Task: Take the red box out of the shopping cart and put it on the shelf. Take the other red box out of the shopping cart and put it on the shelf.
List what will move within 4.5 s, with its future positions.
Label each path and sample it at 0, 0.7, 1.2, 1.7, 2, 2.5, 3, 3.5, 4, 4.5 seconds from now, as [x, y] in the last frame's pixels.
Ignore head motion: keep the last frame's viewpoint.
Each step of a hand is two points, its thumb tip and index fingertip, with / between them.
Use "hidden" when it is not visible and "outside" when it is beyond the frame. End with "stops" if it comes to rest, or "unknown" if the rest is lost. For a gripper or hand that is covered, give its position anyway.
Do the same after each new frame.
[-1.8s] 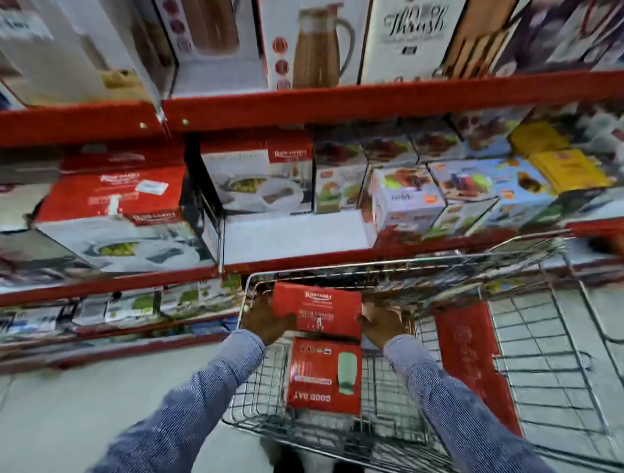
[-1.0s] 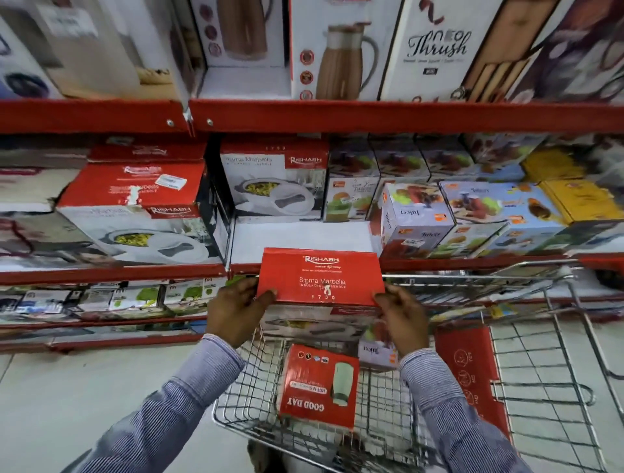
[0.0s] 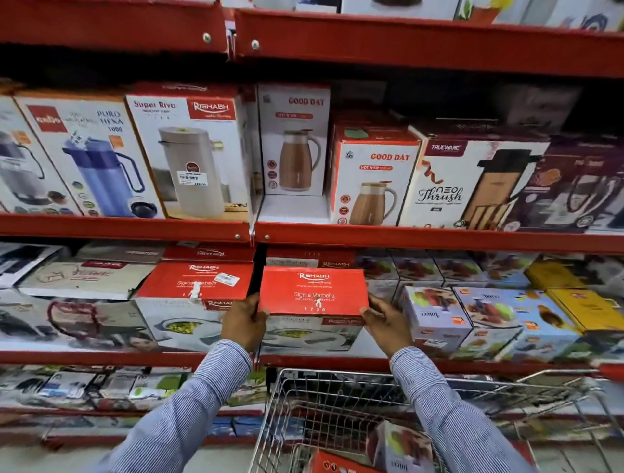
red-topped Good Day flask box: [341, 464] [341, 464] [341, 464] outside outside [370, 385] [281, 170] [279, 113] [286, 141] [291, 153]
left hand: [265, 314]/[264, 296] [296, 318]/[269, 294] [311, 405]/[295, 365] outside [318, 453]/[321, 458] [305, 300]/[305, 302] [220, 118]/[231, 116] [232, 105]/[237, 89] [246, 122]/[256, 109] [256, 104]/[248, 91]
right hand: [360, 308]/[365, 299] [345, 305]/[351, 285] [372, 390]/[383, 367] outside [405, 441]/[383, 457] [397, 307]/[393, 299] [350, 141]/[350, 132] [339, 117]/[347, 95] [328, 120]/[338, 112] [324, 110]/[334, 107]

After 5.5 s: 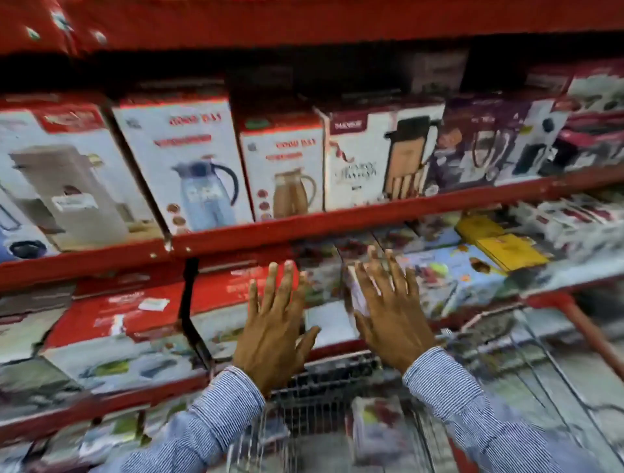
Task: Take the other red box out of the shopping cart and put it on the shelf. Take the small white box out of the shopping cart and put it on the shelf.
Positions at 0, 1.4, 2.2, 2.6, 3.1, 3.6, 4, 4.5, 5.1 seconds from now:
red Rishabh casserole box: [234, 307] [234, 307] [234, 307] [234, 307] [234, 307] [234, 307] [234, 307] [234, 307] [248, 308]
small white juicer box: [378, 429] [392, 413] [348, 319] [346, 305] [342, 300] [338, 294] [338, 293] [335, 294] [321, 299]
left hand: [317, 329]/[302, 279] [368, 407]/[368, 415] [321, 332]/[318, 318] [320, 334]/[318, 316] [318, 325]/[313, 307] [314, 311]/[310, 310] [316, 310]/[312, 312] [307, 317]/[308, 318] [226, 343]/[204, 338]
right hand: [357, 311]/[361, 265] [409, 397]/[403, 390] [372, 312]/[367, 296] [375, 318]/[368, 297] [370, 312]/[362, 293] [350, 310]/[352, 275] [352, 313]/[344, 268] [348, 313]/[342, 270] [289, 321]/[299, 295]

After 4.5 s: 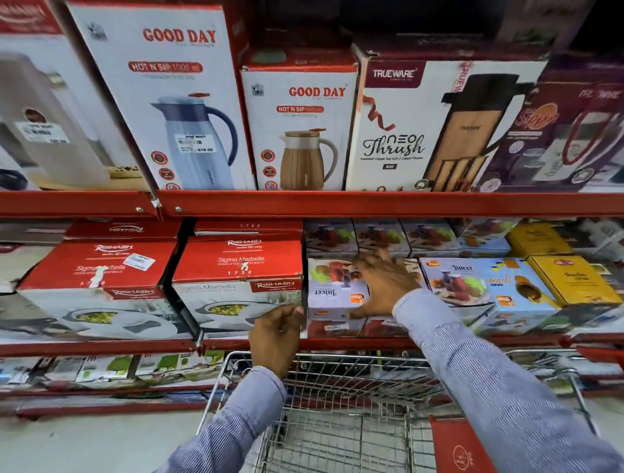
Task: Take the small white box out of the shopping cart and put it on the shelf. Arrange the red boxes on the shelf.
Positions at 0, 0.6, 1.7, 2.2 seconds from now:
red Rishabh casserole box: [241, 281] [239, 285] [186, 308] [186, 308]
small white juicer box: [335, 294] [312, 302] stops
left hand: [300, 310]/[301, 309] [206, 319]/[187, 306] [136, 220]/[130, 202] [164, 205]/[155, 187]
right hand: [349, 315]/[353, 261] [277, 311]/[297, 282] [246, 218]/[255, 188] [234, 209]/[247, 185]

